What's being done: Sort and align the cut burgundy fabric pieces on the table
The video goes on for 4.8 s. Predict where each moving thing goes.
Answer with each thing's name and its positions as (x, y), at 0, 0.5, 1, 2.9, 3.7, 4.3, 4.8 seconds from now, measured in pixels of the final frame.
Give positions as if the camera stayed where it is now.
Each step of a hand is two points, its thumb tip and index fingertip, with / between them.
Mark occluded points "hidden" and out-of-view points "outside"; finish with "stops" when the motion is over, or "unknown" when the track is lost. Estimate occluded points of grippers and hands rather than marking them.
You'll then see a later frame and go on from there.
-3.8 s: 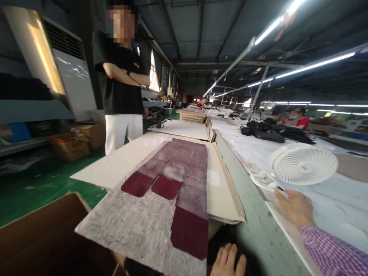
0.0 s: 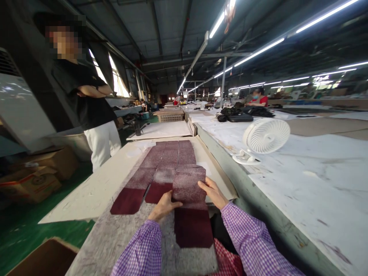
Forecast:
large stack of burgundy fabric pieces: (189, 192) (186, 194) (189, 198) (346, 220) (315, 207) stops
small stack of burgundy fabric pieces: hidden hidden hidden (335, 181) (334, 178) (335, 174) (344, 169)

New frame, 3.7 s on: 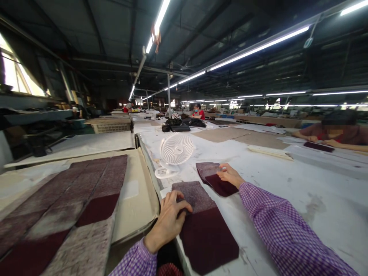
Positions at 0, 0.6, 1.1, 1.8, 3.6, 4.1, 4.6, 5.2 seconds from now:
small stack of burgundy fabric pieces: (216, 178) (217, 175) (208, 175) (220, 183) stops
burgundy fabric piece: hidden hidden hidden hidden hidden hidden (235, 275) outside
left hand: (182, 213)/(191, 212) (182, 210)/(190, 211) (181, 212)/(190, 211) (183, 222)/(188, 220) (192, 229)/(195, 225) unknown
right hand: (218, 174)/(219, 168) (218, 179)/(220, 168) (209, 193)/(209, 196) (210, 236)/(204, 236) unknown

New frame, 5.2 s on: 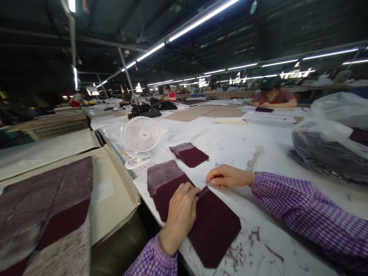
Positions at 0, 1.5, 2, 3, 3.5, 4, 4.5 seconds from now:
burgundy fabric piece: (214, 226) (208, 230) (203, 240) (234, 186) (229, 185) stops
burgundy fabric piece: hidden hidden hidden (173, 196) (183, 203) (194, 212) (204, 217)
left hand: (195, 197)/(202, 194) (182, 210)/(186, 213) (178, 214)/(179, 217) (164, 206)/(169, 210) unknown
right hand: (212, 183)/(207, 184) (214, 195)/(200, 200) (207, 203)/(182, 208) (229, 167)/(219, 162) (182, 203)/(175, 195) (192, 186)/(188, 190) (202, 181)/(197, 180)

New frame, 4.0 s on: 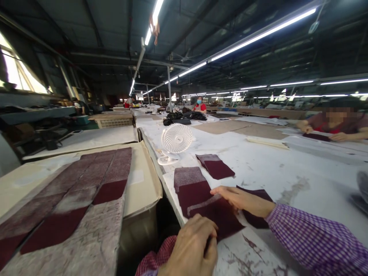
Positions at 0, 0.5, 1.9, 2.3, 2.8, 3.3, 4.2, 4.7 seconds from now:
burgundy fabric piece: (217, 217) (224, 229) (221, 230) (219, 232) (218, 229) (238, 215) hidden hidden
burgundy fabric piece: hidden hidden hidden hidden hidden hidden (198, 197) (141, 179)
left hand: (211, 237)/(217, 241) (211, 198)/(216, 201) (197, 203)/(201, 206) (191, 207)/(194, 211) (192, 219)/(194, 203) (194, 219)/(194, 206) (191, 191)/(192, 196) (139, 175)/(138, 176)
right hand: (218, 192)/(212, 196) (227, 193)/(222, 191) (230, 203)/(212, 202) (223, 207)/(197, 204) (212, 206)/(208, 201) (229, 189)/(225, 189) (209, 193)/(206, 196) (207, 200)/(202, 196)

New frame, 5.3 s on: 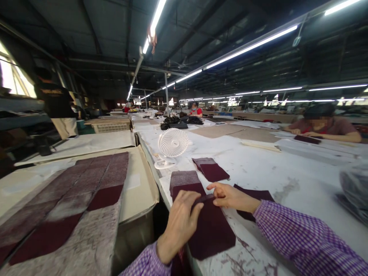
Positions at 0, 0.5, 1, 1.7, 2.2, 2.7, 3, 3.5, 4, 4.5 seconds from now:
burgundy fabric piece: (210, 228) (212, 222) (212, 223) (210, 224) (208, 224) (205, 224) (207, 224) (208, 222) (203, 218) (195, 220)
left hand: (202, 205)/(203, 200) (205, 196)/(207, 201) (204, 197)/(207, 202) (194, 200)/(197, 203) (189, 203)/(190, 205) (180, 202)/(182, 206) (183, 205)/(183, 202) (185, 208)/(184, 205) (175, 192)/(180, 199) (173, 193)/(174, 199)
right hand: (214, 204)/(208, 192) (219, 192)/(215, 193) (217, 197)/(216, 199) (219, 203)/(206, 203) (217, 203)/(196, 201) (207, 203)/(185, 204) (207, 202)/(193, 193) (204, 202)/(208, 203) (199, 194)/(204, 200) (198, 193)/(201, 199)

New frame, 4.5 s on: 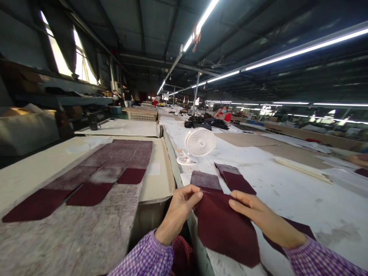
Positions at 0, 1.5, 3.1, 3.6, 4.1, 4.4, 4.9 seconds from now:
burgundy fabric piece: (227, 228) (299, 243) (301, 232) stops
burgundy fabric piece: hidden hidden (192, 182) (170, 160) (180, 171) (220, 209) (229, 232)
left hand: (204, 192)/(202, 198) (218, 216)/(219, 212) (187, 173)/(187, 173) (164, 155)/(166, 157) (186, 176)/(182, 169) (223, 227)/(230, 222) (236, 260)/(239, 254)
right hand: (229, 201)/(229, 208) (285, 214)/(284, 213) (218, 202)/(212, 193) (214, 198)/(208, 190) (216, 202)/(213, 197) (235, 189)/(224, 204) (240, 213)/(231, 201)

